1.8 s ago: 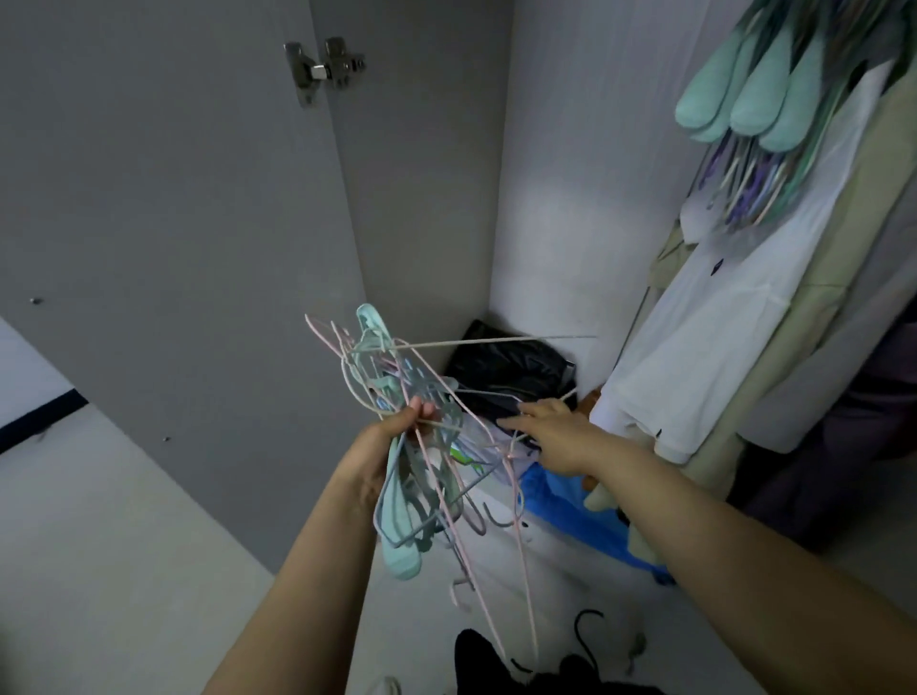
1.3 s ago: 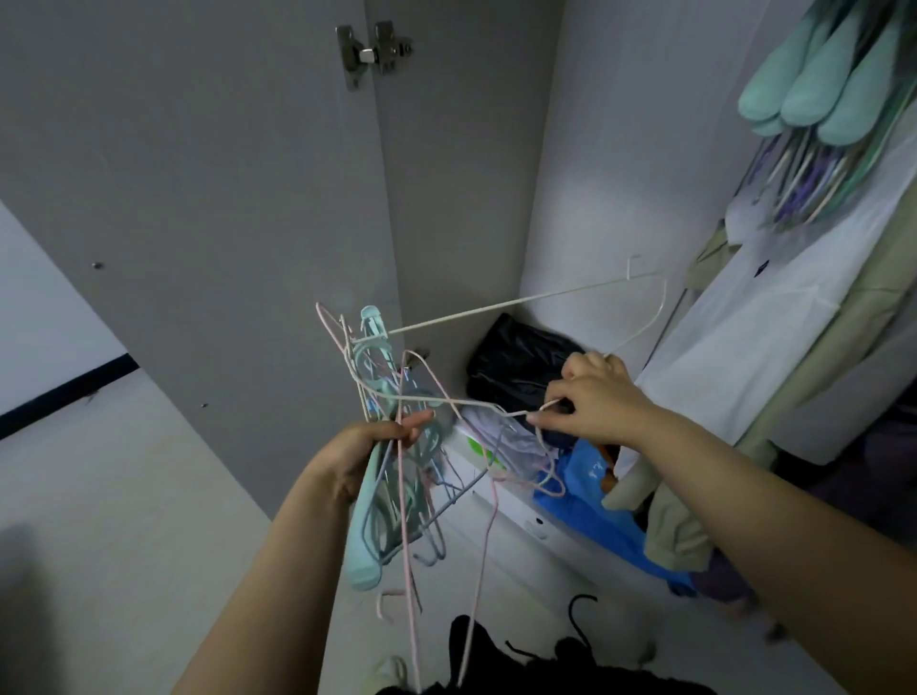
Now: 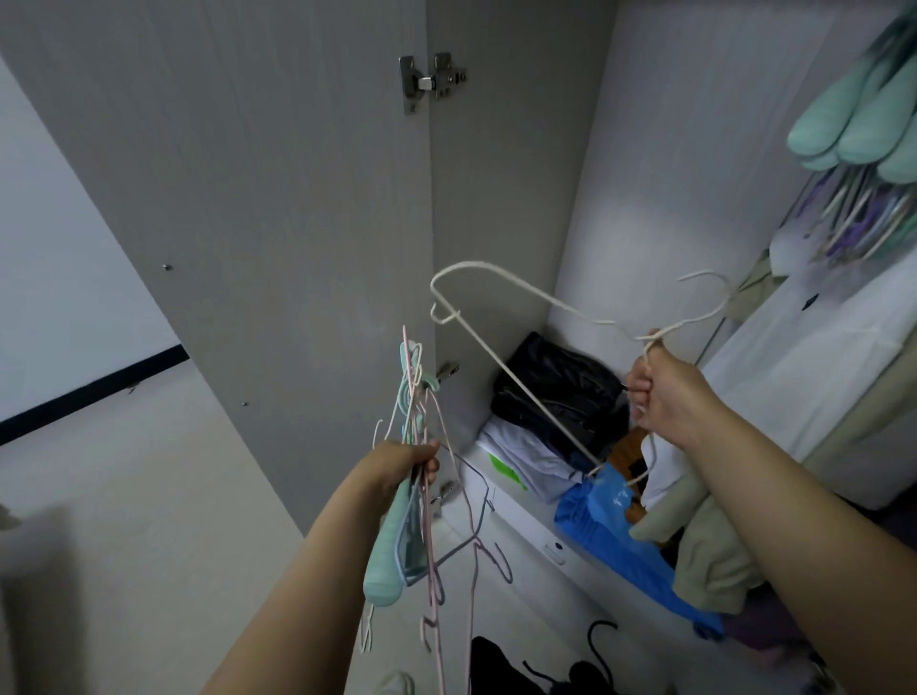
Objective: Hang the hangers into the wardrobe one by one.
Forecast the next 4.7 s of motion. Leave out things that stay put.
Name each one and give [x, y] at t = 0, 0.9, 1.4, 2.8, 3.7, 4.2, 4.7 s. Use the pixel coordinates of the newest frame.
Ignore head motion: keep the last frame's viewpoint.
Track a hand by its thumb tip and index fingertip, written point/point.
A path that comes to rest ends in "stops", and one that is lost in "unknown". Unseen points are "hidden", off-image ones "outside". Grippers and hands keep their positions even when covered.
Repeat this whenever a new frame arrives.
bunch of assorted hangers: [415, 480] [453, 463] [467, 444] [515, 355] [475, 351] [501, 369] [495, 332]
white wire hanger: [559, 358] [547, 375] [501, 405] [722, 66] [789, 117] stops
pink wire hanger: [447, 545] [511, 487] [532, 470] [582, 355] [535, 368] [650, 310] [661, 149]
lavender wire hanger: hidden hidden hidden hidden [540, 361] [541, 386] [538, 355]
pink wire hanger: hidden hidden hidden hidden hidden [481, 319] [489, 288]
mint plastic hanger: [397, 487] [440, 455] [453, 442] [495, 344] [456, 346] [495, 374] [481, 334]
left hand: [438, 445]/[435, 459] [450, 415]/[458, 417] [475, 407]/[476, 411] [522, 321]/[525, 323] [485, 309]/[483, 318] [517, 348]/[526, 351] [518, 308]/[518, 314]
right hand: [648, 325]/[646, 371] [593, 363]/[576, 355] [532, 443]/[520, 430] [709, 83]/[682, 141] [551, 340]/[580, 384] [705, 398]/[686, 368] [714, 221]/[716, 183]

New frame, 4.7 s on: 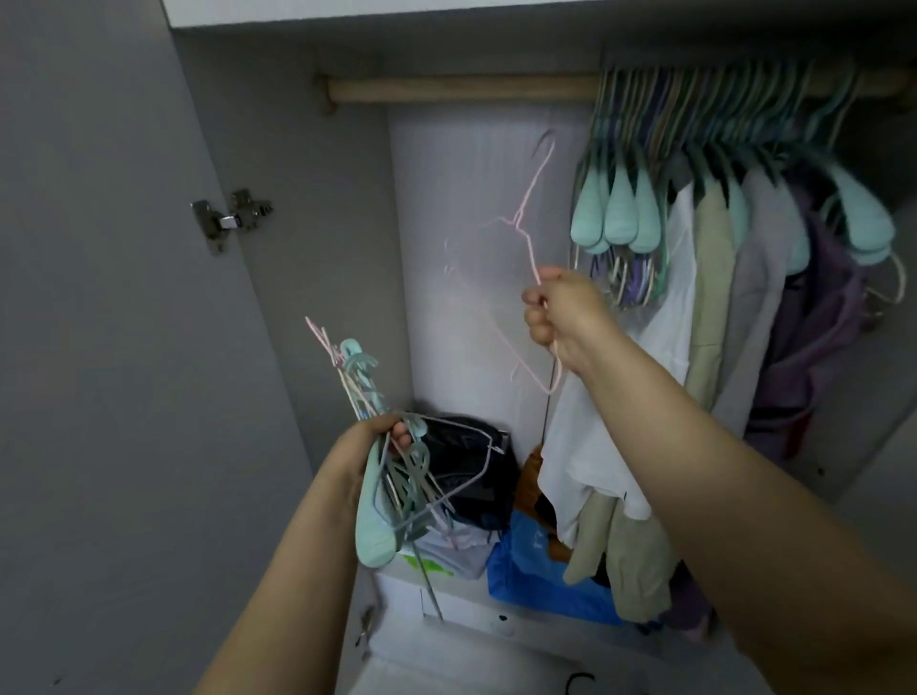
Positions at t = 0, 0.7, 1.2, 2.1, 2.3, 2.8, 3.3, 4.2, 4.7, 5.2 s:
bunch of assorted hangers: [387, 451] [371, 443] [388, 425] [407, 424] [414, 429] [396, 441] [393, 454] [395, 420] [385, 448] [401, 399]
pink wire hanger: [509, 287] [558, 220] [508, 172] [551, 231] stops
lavender wire hanger: [437, 459] [421, 454] [440, 429] [459, 431] [466, 429] [496, 397] [494, 380] [473, 387] [461, 373] [515, 257]
pink wire hanger: [365, 408] [362, 400] [382, 390] [377, 390] [394, 408] [399, 435] [393, 447] [395, 433] [398, 448] [408, 399]
mint plastic hanger: hidden hidden hidden hidden hidden hidden [406, 482] [409, 454] [412, 441] [418, 412]
mint plastic hanger: [372, 459] [352, 451] [368, 425] [399, 432] [411, 429] [389, 448] [382, 454] [391, 406] [385, 421] [396, 385]
left hand: [401, 417]/[405, 426] [388, 408]/[402, 409] [401, 385]/[412, 387] [422, 403]/[444, 403] [435, 407]/[442, 407] [416, 422]/[421, 431] [409, 454]/[404, 474] [395, 428]/[399, 438] [364, 428]/[380, 448] [399, 375]/[410, 392]
right hand: [542, 303]/[532, 273] [558, 248]/[549, 240] [538, 180]/[521, 162] [422, 423]/[438, 427] [414, 512]/[443, 461] [522, 479]/[574, 405] [575, 484]/[571, 427] [544, 496]/[538, 444] [545, 488]/[550, 431] [517, 291]/[515, 312]

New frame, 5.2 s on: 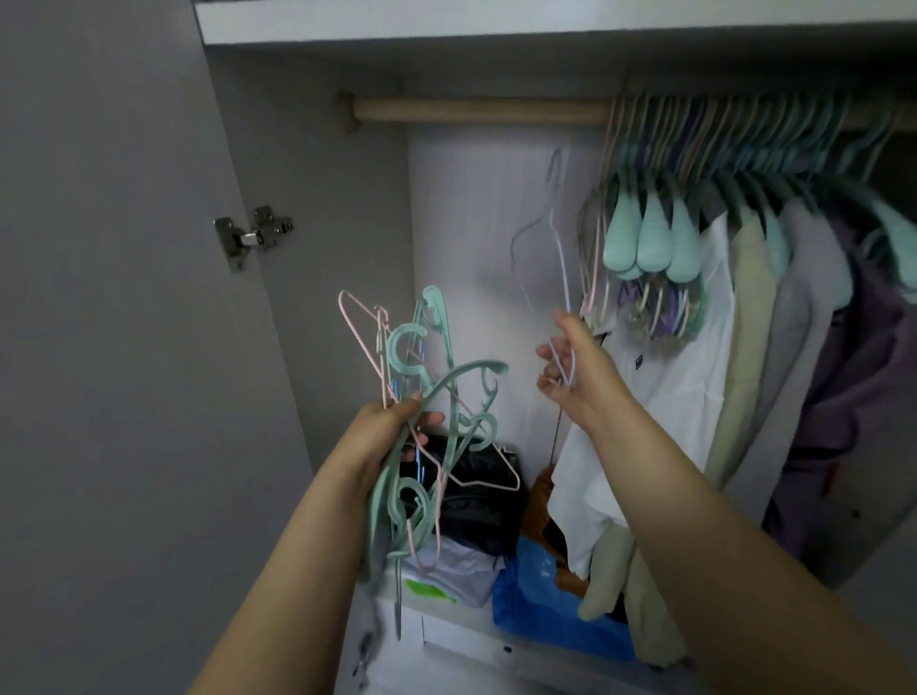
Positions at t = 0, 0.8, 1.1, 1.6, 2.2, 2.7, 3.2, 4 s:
bunch of assorted hangers: [420, 423] [420, 433] [427, 441] [417, 473] [396, 486] [396, 501] [378, 554] [316, 550]
lavender wire hanger: [545, 279] [583, 257] stops
pink wire hanger: [427, 423] [429, 419] [430, 437] [445, 466] [474, 434] [488, 429] [509, 481] [484, 475]
mint plastic hanger: [437, 437] [446, 433] [448, 441] [438, 474] [411, 486] [414, 500] [408, 570] [336, 565]
mint plastic hanger: [415, 408] [406, 426] [413, 434] [425, 452] [415, 471] [410, 485] [393, 562] [312, 542]
left hand: [419, 397]/[429, 416] [428, 396]/[444, 409] [441, 417]/[450, 416] [417, 432]/[432, 445] [400, 439]/[424, 455] [400, 474]/[391, 493] [375, 548]/[355, 570] [301, 509]/[319, 545]
right hand: [546, 315]/[542, 336] [529, 313]/[534, 342] [435, 493]/[470, 465] [522, 531]/[532, 524] [546, 489]/[535, 517] [581, 481]/[578, 491] [613, 493]/[606, 473] [581, 508]/[589, 482]

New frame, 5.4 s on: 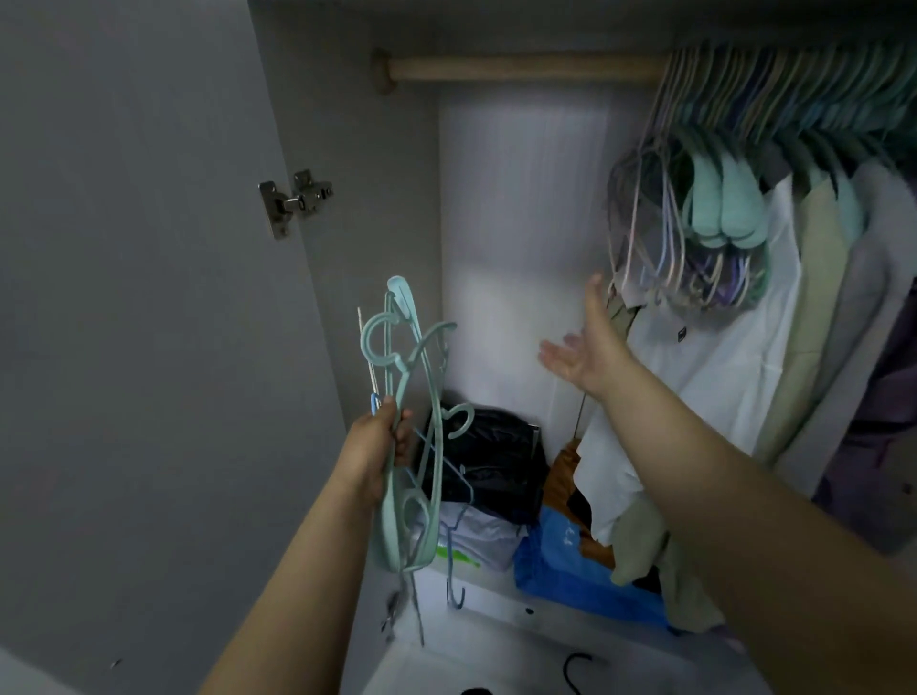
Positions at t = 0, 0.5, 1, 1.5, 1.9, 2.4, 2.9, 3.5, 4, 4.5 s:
bunch of assorted hangers: [405, 430] [428, 424] [418, 421] [449, 435] [436, 417] [455, 413] [470, 423] [459, 437] [458, 436] [475, 458]
mint plastic hanger: [427, 437] [446, 430] [435, 418] [467, 438] [495, 412] [563, 406] [592, 387] [574, 420] [543, 448] [550, 459]
mint plastic hanger: [397, 416] [423, 405] [403, 391] [449, 414] [425, 389] [450, 386] [470, 396] [462, 416] [460, 416] [488, 437]
blue wire hanger: [437, 494] [441, 499] [445, 504] [457, 516] [467, 525] [506, 497] [518, 563] [508, 564] [526, 564] [499, 589]
white wire hanger: [387, 466] [418, 451] [418, 463] [435, 454] [406, 448] [448, 439] [439, 449] [427, 458] [452, 471] [445, 457]
left hand: [390, 397]/[408, 418] [430, 398]/[448, 414] [442, 410]/[452, 416] [460, 425]/[475, 429] [454, 414]/[466, 424] [452, 403]/[467, 411] [466, 414]/[479, 423] [431, 418]/[449, 430] [431, 408]/[446, 426] [466, 403]/[493, 425]
right hand: [585, 272]/[572, 311] [439, 494]/[462, 468] [469, 474]/[473, 474] [450, 497]/[468, 490] [537, 457]/[527, 472] [591, 461]/[578, 466] [617, 457]/[607, 467] [619, 458]/[608, 479] [581, 474]/[573, 494] [584, 479]/[578, 494]

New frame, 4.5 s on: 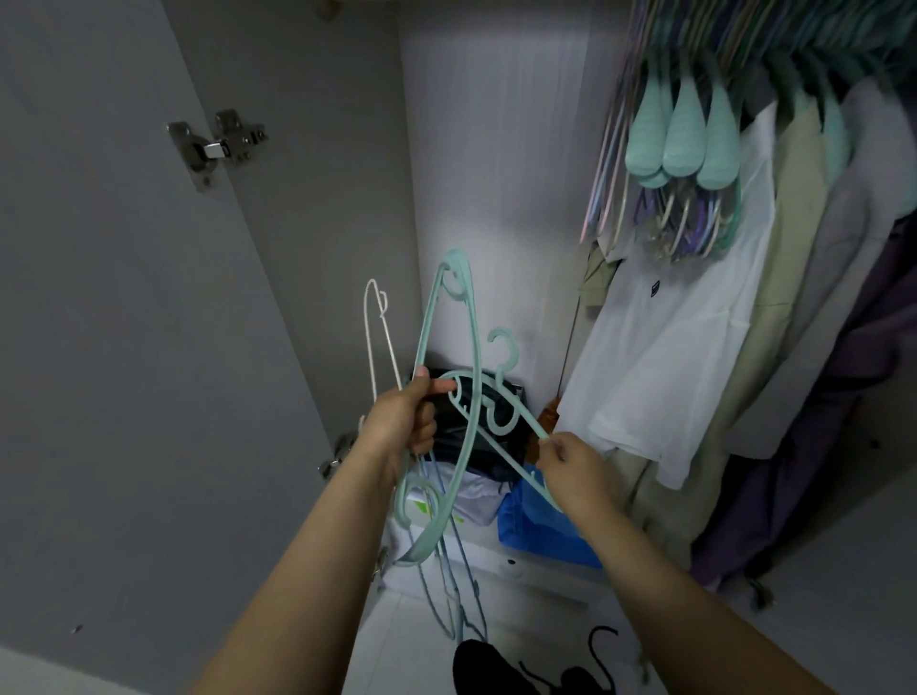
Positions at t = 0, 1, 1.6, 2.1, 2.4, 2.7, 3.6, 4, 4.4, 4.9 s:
bunch of assorted hangers: [430, 423] [407, 328] [409, 322] [388, 326] [384, 362] [374, 377] [392, 352] [388, 356] [383, 373] [376, 374]
mint plastic hanger: [502, 423] [527, 56] [580, 83] [587, 102] stops
mint plastic hanger: [444, 401] [399, 305] [395, 295] [379, 289] [386, 279] [404, 248] [515, 33] [531, 60] [542, 86] [558, 109]
blue wire hanger: [451, 552] [423, 463] [425, 468] [443, 436] [445, 421] [402, 447] [424, 421] [419, 431] [418, 436] [423, 424]
white wire hanger: [398, 423] [386, 335] [387, 329] [360, 340] [362, 362] [364, 370] [381, 338] [377, 341] [368, 352] [361, 338]
left hand: [421, 367]/[449, 389] [401, 286]/[420, 285] [393, 274]/[418, 277] [376, 290]/[400, 279] [377, 300]/[395, 294] [375, 311]/[399, 307] [378, 249]/[408, 252] [371, 244]/[386, 276] [332, 240]/[352, 292] [312, 261]/[323, 314]
right hand: [547, 440]/[541, 456] [537, 95]/[534, 79] [588, 104]/[577, 74] [446, 338]/[451, 368] [469, 350]/[460, 363] [516, 283]/[512, 320] [521, 49]/[517, 80] [544, 100]/[534, 113] [564, 119]/[565, 117] [441, 375]/[457, 405]

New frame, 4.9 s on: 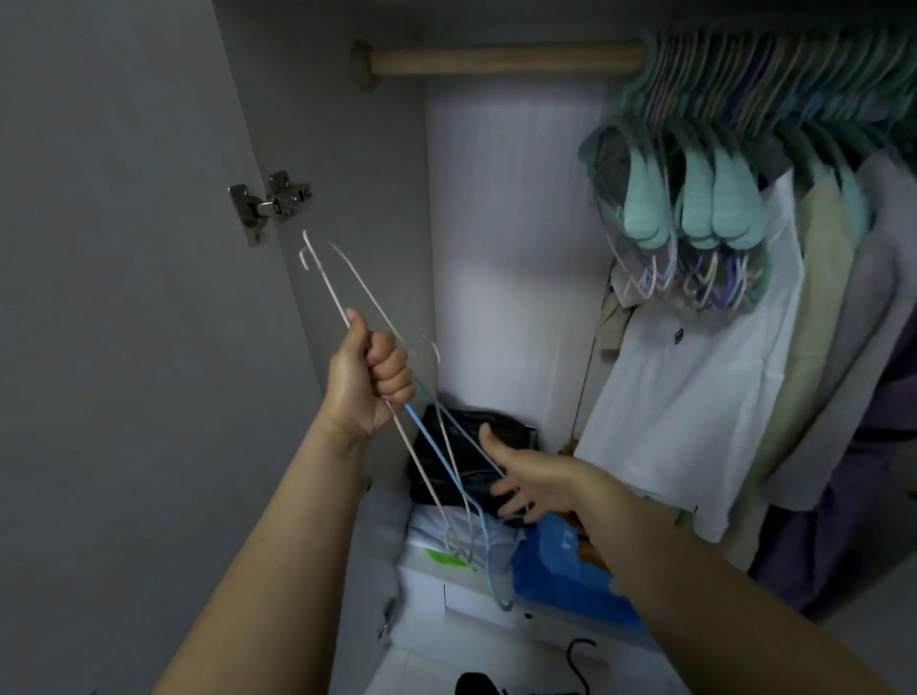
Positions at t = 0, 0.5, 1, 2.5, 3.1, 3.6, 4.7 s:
bunch of assorted hangers: [415, 423] [447, 436] hidden hidden hidden hidden hidden
blue wire hanger: [458, 473] [495, 496] [512, 566] [516, 282] [617, 147] [624, 176] [624, 176]
white wire hanger: [401, 387] [440, 394] [430, 462] [438, 400] [423, 336] [443, 363] [532, 176]
left hand: [356, 312]/[367, 363] [433, 325]/[427, 381] [448, 372]/[466, 423] [410, 436]/[436, 442] [404, 382]/[426, 393] [330, 378]/[367, 378] [384, 394]/[400, 404]
right hand: [477, 423]/[486, 452] [438, 439]/[463, 376] [445, 428]/[469, 424] [525, 325]/[510, 343] [545, 213]/[532, 216] [559, 324]/[565, 335] [573, 205]/[570, 165]

